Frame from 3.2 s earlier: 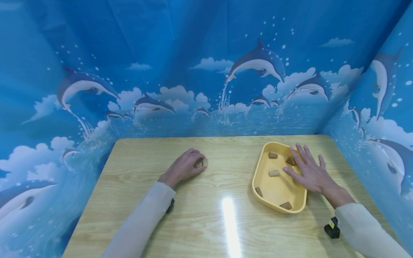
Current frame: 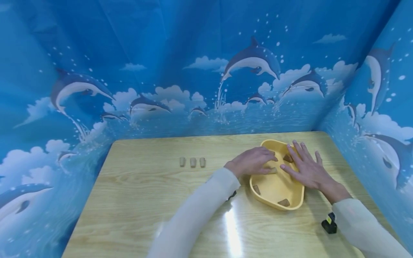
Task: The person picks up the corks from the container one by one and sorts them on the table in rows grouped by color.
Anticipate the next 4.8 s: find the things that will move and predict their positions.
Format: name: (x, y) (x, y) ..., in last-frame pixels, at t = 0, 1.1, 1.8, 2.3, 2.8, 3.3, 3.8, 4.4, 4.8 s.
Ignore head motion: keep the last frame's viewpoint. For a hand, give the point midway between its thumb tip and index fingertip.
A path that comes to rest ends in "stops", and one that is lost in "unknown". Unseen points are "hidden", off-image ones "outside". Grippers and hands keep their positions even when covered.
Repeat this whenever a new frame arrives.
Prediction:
light beige cork: (272, 170) (272, 171) (270, 172) (269, 172) (251, 162) (227, 155) (214, 155) (211, 159) (212, 159)
left hand: (276, 166) (276, 171) (270, 174) (269, 173) (251, 163) (227, 157) (214, 158) (210, 160) (211, 161)

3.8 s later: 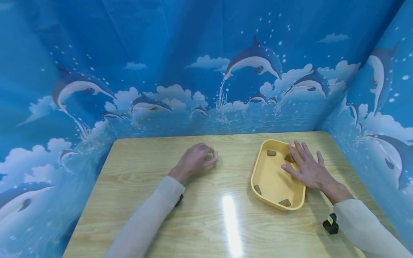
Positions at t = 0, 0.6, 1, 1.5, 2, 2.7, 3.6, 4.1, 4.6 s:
left hand: (215, 158) (211, 160) (212, 161) (212, 162) (216, 160) (214, 161) (214, 161) (220, 158) (241, 162)

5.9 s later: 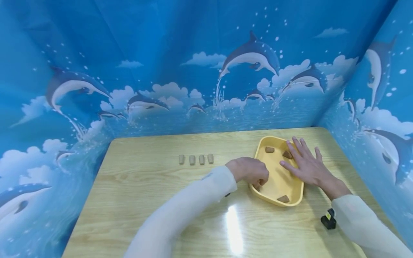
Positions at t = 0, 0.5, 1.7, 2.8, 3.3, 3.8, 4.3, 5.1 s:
dark brown cork: (257, 187) (258, 187) (266, 172) (213, 167) (189, 169) (181, 175) stops
left hand: (257, 189) (261, 188) (268, 173) (214, 168) (190, 170) (180, 175) stops

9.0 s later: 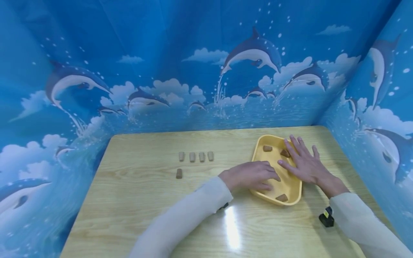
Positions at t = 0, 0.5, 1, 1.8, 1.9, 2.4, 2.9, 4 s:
dark brown cork: (281, 198) (283, 197) (283, 196) (270, 183) (266, 179) (239, 168) (212, 167) (190, 171)
left hand: (275, 185) (286, 197) (286, 199) (270, 188) (266, 184) (240, 171) (213, 168) (191, 172)

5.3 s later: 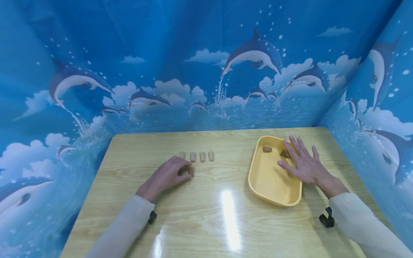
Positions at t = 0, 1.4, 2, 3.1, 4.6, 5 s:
left hand: (191, 172) (180, 175) (179, 174) (182, 174) (184, 157) (184, 157)

